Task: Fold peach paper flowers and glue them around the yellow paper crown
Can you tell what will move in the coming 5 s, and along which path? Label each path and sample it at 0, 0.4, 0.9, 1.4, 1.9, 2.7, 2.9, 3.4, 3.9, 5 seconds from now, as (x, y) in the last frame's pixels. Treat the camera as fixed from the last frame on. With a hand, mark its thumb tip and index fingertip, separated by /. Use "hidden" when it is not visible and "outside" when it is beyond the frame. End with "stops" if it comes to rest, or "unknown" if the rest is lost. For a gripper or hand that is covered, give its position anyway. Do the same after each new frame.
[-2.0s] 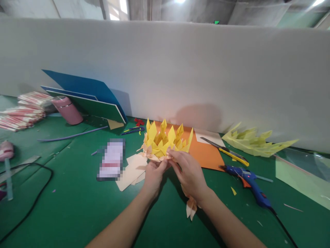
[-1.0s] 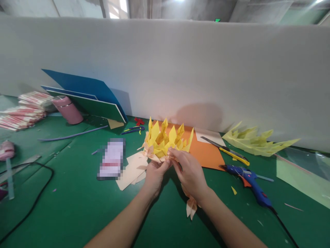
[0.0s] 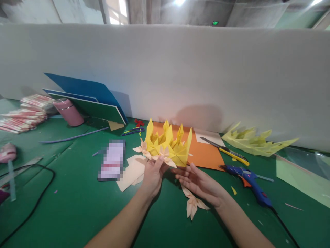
yellow paper crown: (168, 145) (173, 145) (173, 147) (174, 147) (175, 147) (175, 147) (179, 146) (175, 143) (173, 143) (170, 144)
peach paper flower: (164, 155) (165, 157) (165, 157) (166, 157) (165, 155) (163, 157) (164, 153) (154, 147) (152, 148) (151, 153)
blue hot glue gun: (248, 178) (248, 178) (248, 178) (248, 178) (248, 178) (248, 178) (248, 178) (248, 178) hidden (210, 172)
left hand: (165, 155)/(164, 150) (165, 155)/(164, 153) (165, 155)/(163, 155) (164, 156)/(164, 155) (164, 154)/(164, 153) (166, 155)/(164, 151) (177, 165)/(174, 154) (176, 160)/(170, 159) stops
right hand: (186, 162)/(177, 166) (191, 162)/(193, 158) (188, 164)/(192, 159) (189, 165)/(192, 158) (189, 165)/(193, 158) (188, 165)/(192, 158) (188, 165)/(192, 159) (225, 181)/(223, 182) unknown

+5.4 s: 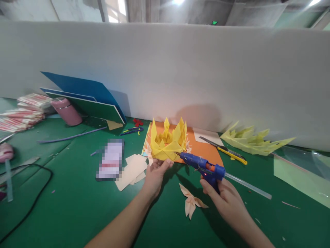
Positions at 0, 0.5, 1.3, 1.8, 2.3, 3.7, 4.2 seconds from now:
peach paper flower: (192, 200) (192, 200) (192, 200) (192, 200) (192, 200) (174, 174) (170, 154)
blue hot glue gun: (207, 169) (204, 173) (208, 171) (234, 165) (243, 167) (239, 169) (239, 169)
left hand: (172, 159)/(167, 157) (172, 158)/(167, 157) (171, 157)/(167, 158) (168, 155)/(164, 155) (166, 154)/(164, 153) (169, 156)/(165, 155) (171, 157)/(166, 152)
right hand: (200, 180)/(201, 184) (198, 188)/(196, 185) (201, 181)/(201, 183) (227, 174)/(230, 175) (245, 173)/(243, 180) (178, 172)/(179, 177) (176, 152)/(176, 155)

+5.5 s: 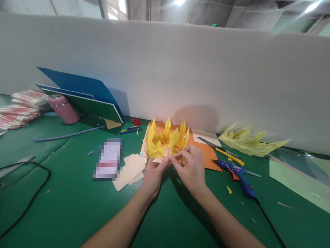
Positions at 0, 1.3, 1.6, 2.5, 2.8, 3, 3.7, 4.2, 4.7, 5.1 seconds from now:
yellow paper crown: (167, 140) (169, 144) stops
peach paper flower: (144, 149) (146, 154) stops
left hand: (169, 157)/(164, 150) (171, 161)/(169, 160) (170, 161)/(169, 160) (172, 162)/(170, 160) (171, 162)/(170, 161) (171, 162)/(171, 161) (170, 161)/(165, 155) stops
right hand: (171, 154)/(175, 159) (173, 163)/(174, 161) stops

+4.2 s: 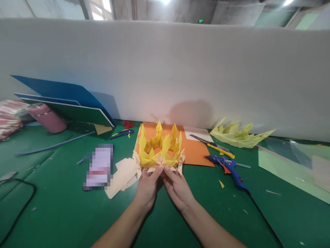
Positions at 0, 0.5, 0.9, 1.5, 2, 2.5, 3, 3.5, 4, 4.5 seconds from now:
yellow paper crown: (160, 148) (160, 147) (161, 148) (160, 149) (159, 150) (158, 150) (165, 135) (159, 142) (156, 142) (159, 132)
peach paper flower: (161, 162) (162, 161) (162, 162) (163, 164) (163, 165) (163, 165) (170, 151) (167, 158) (169, 155) (168, 140)
peach paper flower: (137, 160) (137, 160) (137, 160) (137, 163) (137, 164) (135, 163) (145, 151) (145, 161) (145, 161) (147, 143)
left hand: (162, 164)/(157, 158) (163, 164)/(155, 158) (163, 163)/(157, 157) (162, 165)/(158, 159) (164, 165)/(159, 156) (165, 167)/(158, 159) (144, 158)/(151, 155) (146, 157)/(148, 149) (150, 155)/(149, 148) (158, 161)/(160, 157)
right hand: (165, 166)/(166, 162) (165, 166)/(166, 164) (165, 165)/(167, 163) (166, 166)/(168, 165) (166, 165)/(166, 164) (166, 165)/(166, 162) (173, 150)/(176, 151) (172, 155)/(174, 156) (172, 151)/(175, 152) (170, 141)/(175, 142)

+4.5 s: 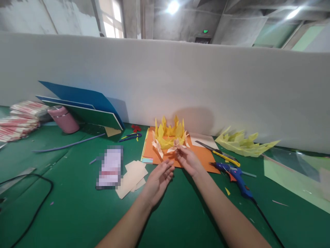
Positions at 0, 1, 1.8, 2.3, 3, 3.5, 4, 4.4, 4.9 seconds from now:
peach paper flower: (177, 145) (182, 150) stops
peach paper flower: (157, 147) (166, 147) stops
yellow paper sheet: hidden hidden hidden hidden hidden hidden (152, 159) (156, 159) (167, 163)
orange-topped stack of colored paper: (189, 147) (189, 147) (183, 157) stops
left hand: (167, 164)/(168, 160) (150, 168)/(146, 153) (151, 159)/(145, 151) (151, 162)/(150, 153) (150, 156)/(150, 154) (159, 161)/(155, 157) (154, 160)/(144, 150) (155, 161)/(152, 155) (170, 187)/(175, 196)
right hand: (178, 145)/(182, 146) (177, 172)/(169, 165) (170, 171)/(161, 167) (169, 167)/(161, 159) (165, 155)/(164, 159) (166, 156)/(162, 155) (164, 165)/(162, 166) (165, 166)/(161, 160) (186, 166)/(174, 155)

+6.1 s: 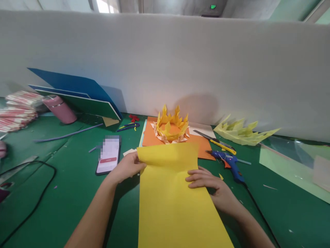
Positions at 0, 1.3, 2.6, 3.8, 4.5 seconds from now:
yellow paper sheet: (173, 200) (160, 181) (172, 177) (176, 179) (175, 180)
pile of peach paper squares: (129, 153) (129, 153) (129, 153) (126, 160) (130, 163)
left hand: (148, 168)/(152, 163) (146, 161)/(147, 157) (164, 174)/(163, 170) (142, 161)/(146, 159) (159, 169)/(158, 177)
right hand: (193, 193)/(189, 188) (183, 183)/(182, 189) (188, 170)/(185, 156) (184, 173)/(186, 159) (180, 167)/(183, 156)

